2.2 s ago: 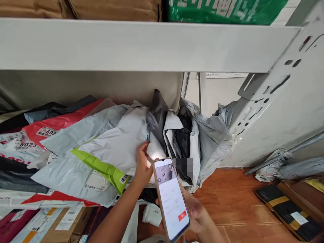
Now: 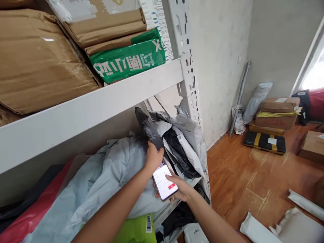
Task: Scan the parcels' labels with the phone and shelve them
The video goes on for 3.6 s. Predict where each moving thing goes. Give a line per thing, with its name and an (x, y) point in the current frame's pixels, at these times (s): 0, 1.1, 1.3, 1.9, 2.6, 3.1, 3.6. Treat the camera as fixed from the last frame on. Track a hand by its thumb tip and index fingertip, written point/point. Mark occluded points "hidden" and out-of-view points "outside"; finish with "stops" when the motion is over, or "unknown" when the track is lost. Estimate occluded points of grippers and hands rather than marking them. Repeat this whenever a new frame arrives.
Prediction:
smartphone: (165, 181) (167, 182) (171, 186) (170, 190) (162, 174) (162, 174) (160, 181)
right hand: (166, 176)/(157, 171) (174, 173)/(160, 186) (178, 180)/(164, 186) (175, 186)/(164, 176) (167, 171)/(159, 165) (167, 173)/(158, 164) (173, 194)/(158, 171)

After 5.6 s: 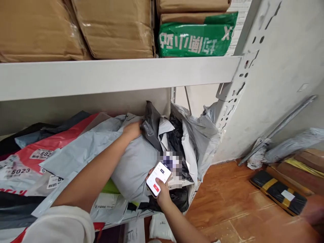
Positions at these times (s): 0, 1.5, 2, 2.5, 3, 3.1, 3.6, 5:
smartphone: (159, 178) (170, 182) (170, 185) (167, 182) (177, 176) (177, 181) (187, 202) (185, 176)
light gray mailer bag: (134, 169) (136, 162) stops
large dark gray mailer bag: (151, 127) (151, 127) (151, 127) (152, 123) (141, 135) (140, 141) (138, 138) hidden
pale blue-gray mailer bag: (106, 206) (89, 192) (97, 158) (87, 157) stops
lime green mailer bag: (111, 188) (111, 188) (110, 174) hidden hidden hidden hidden hidden
left hand: (142, 129)/(142, 123) (113, 204)/(93, 199) (114, 177)/(93, 177) (154, 130)/(150, 133) (121, 144)/(123, 146) (117, 148)/(118, 149) (156, 165)/(160, 158) unknown
right hand: (155, 178)/(153, 172) (165, 184)/(168, 176) (166, 186)/(168, 179) (159, 185)/(160, 177) (170, 179)/(170, 172) (172, 183)/(171, 176) (191, 194)/(174, 195) (185, 162)/(186, 155)

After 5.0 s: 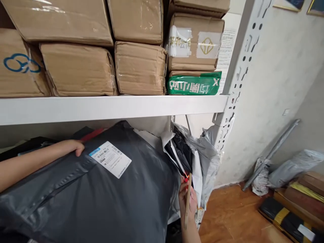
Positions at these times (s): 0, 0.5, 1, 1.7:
smartphone: (188, 201) (186, 197) (186, 201) (176, 230)
large dark gray mailer bag: hidden (149, 176) (147, 161) (144, 158)
white mailer bag with black lining: (171, 148) (171, 148) (171, 148) (169, 157)
right hand: (188, 185)/(188, 176) (187, 185)/(185, 176) (185, 185)/(180, 180) (179, 216)/(170, 204)

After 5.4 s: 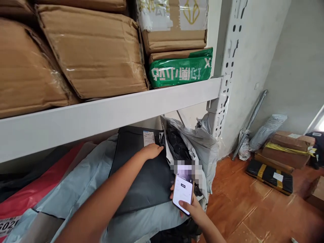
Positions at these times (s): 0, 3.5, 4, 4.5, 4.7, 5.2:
light gray mailer bag: (144, 223) (154, 211) (143, 206) (130, 200) (131, 205) (133, 204)
large dark gray mailer bag: (142, 175) (142, 174) (135, 180) (125, 188) (122, 187) (129, 165)
pale blue-gray mailer bag: (78, 186) (106, 189) (93, 195) (72, 192) (62, 203) (55, 205)
lime green mailer bag: hidden hidden hidden (88, 185) (90, 179) (96, 165)
white mailer bag with black lining: (166, 150) (137, 181) stops
left hand: (163, 147)/(159, 149) (120, 211)/(114, 209) (96, 219)/(84, 223) (91, 203)/(40, 224) (108, 194)/(94, 184) (115, 181)/(114, 185)
right hand: (178, 201)/(174, 186) (164, 203)/(169, 191) unknown

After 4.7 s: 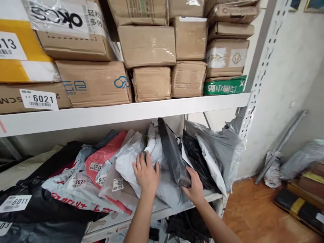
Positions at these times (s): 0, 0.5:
large dark gray mailer bag: (173, 155) (173, 145)
lime green mailer bag: (147, 150) (149, 143)
left hand: (157, 163)/(149, 153) (161, 155)/(157, 160)
right hand: (185, 184)/(190, 169) (182, 171)/(185, 156)

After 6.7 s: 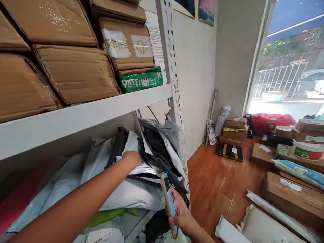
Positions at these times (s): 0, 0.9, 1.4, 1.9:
smartphone: (169, 205) (167, 199) (169, 206) (151, 186)
white mailer bag with black lining: (134, 152) hidden hidden (127, 170)
right hand: (172, 223)/(166, 190) (177, 199)/(162, 185) (172, 190)/(162, 190) (156, 176)/(149, 174)

